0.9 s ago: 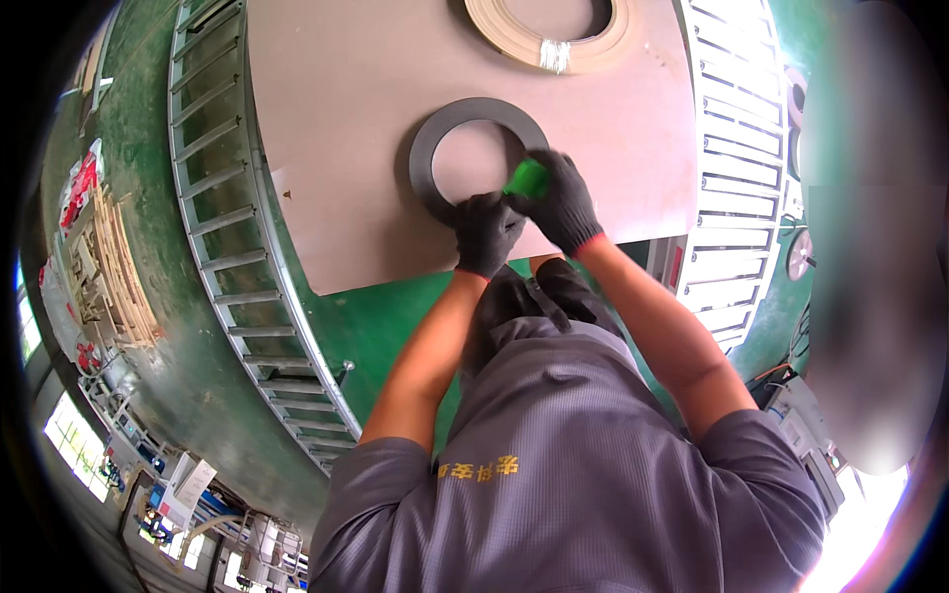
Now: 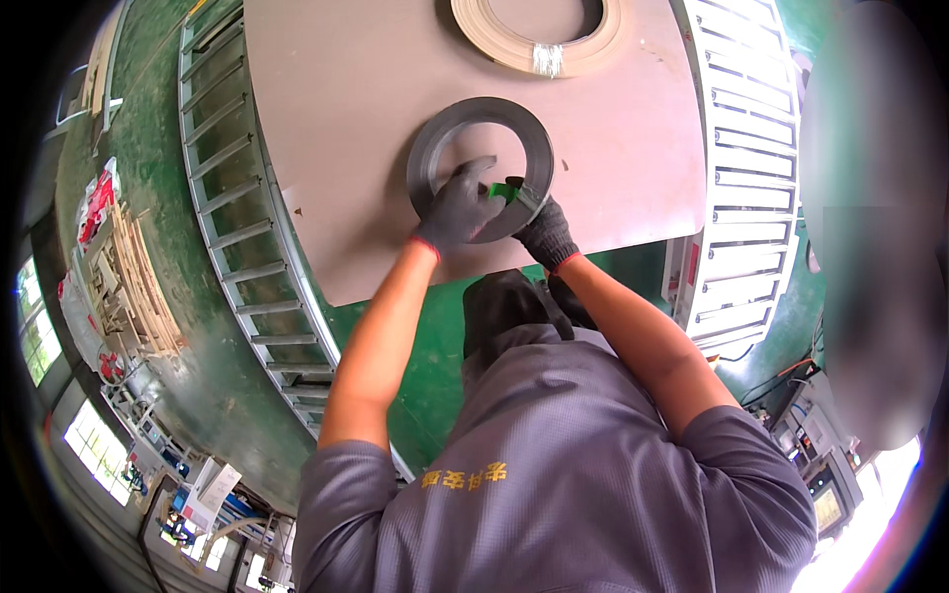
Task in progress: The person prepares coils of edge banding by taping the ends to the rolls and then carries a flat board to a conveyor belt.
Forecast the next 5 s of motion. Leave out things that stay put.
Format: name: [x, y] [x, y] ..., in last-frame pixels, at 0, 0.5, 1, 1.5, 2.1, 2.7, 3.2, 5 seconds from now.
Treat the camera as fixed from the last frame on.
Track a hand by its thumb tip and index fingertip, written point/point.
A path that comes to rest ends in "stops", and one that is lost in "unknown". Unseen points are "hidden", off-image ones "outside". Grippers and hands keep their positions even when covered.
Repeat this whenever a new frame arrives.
dark gray edge banding coil: [480, 169] [482, 166] [485, 164] [492, 164] [487, 176] [494, 178] [498, 191] [519, 208]
green tape roll: [506, 191] [502, 179] [522, 198] [571, 228] [515, 189] [564, 219] [512, 215] [537, 220]
left hand: [504, 207]/[498, 176] [512, 199]/[503, 172] [506, 219]/[514, 191] [529, 229]/[523, 201] [521, 201]/[521, 173] [532, 240]/[528, 210] [526, 213]/[514, 178] [536, 245]/[515, 205]
right hand: [504, 221]/[506, 187] [529, 207]/[541, 173] [525, 209]/[531, 175] [558, 237]/[577, 196] [539, 227]/[555, 175] [555, 228]/[565, 198] [545, 231]/[560, 194] [537, 238]/[546, 204]

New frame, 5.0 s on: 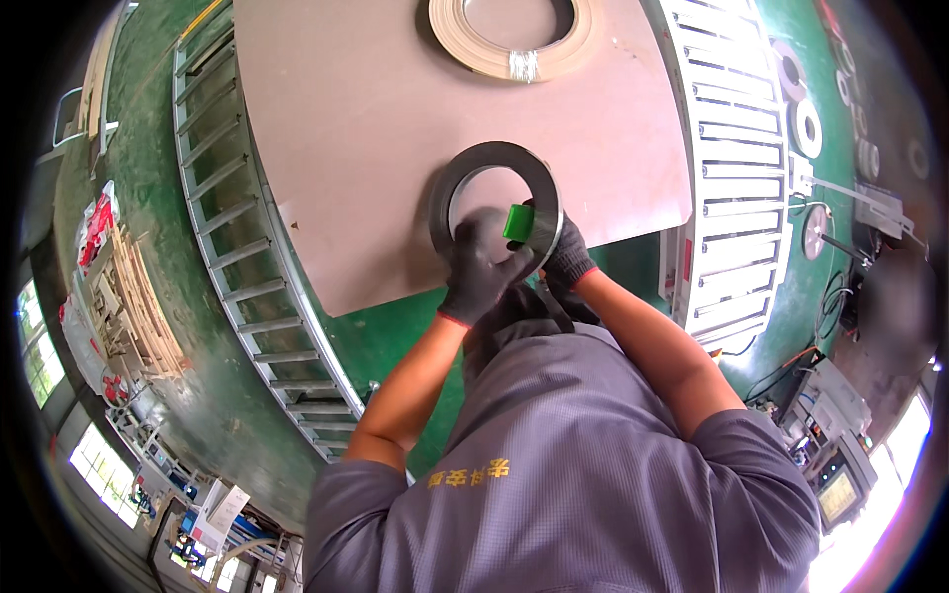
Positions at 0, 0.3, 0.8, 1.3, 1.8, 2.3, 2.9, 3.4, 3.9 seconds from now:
dark gray edge banding coil: [497, 212] [481, 221] [520, 120] [491, 19] [589, 183] [777, 204] [868, 168] [849, 172] hidden
green tape roll: [519, 224] [496, 223] [492, 223] [423, 302] [474, 229] [656, 201] [664, 186] [662, 203] [702, 262]
beige edge banding coil: [515, 15] [515, 15] [515, 15] [515, 15] [586, 189] [720, 187] [820, 141] [780, 134] [780, 134]
left hand: [519, 247]/[495, 210] [514, 225]/[512, 205] [514, 246]/[485, 190] [450, 301]/[434, 274] [474, 220]/[489, 204] [661, 191]/[663, 181] [668, 173]/[664, 167] [679, 195]/[668, 183] [708, 269]/[708, 253]
right hand: [521, 242]/[527, 208] [521, 267]/[500, 226] [521, 102]/[520, 114] [502, 89]/[497, 67] [551, 261]/[561, 219] [744, 216]/[727, 189] [830, 147]/[836, 144] [632, 267]/[627, 262] [595, 350]/[589, 349]

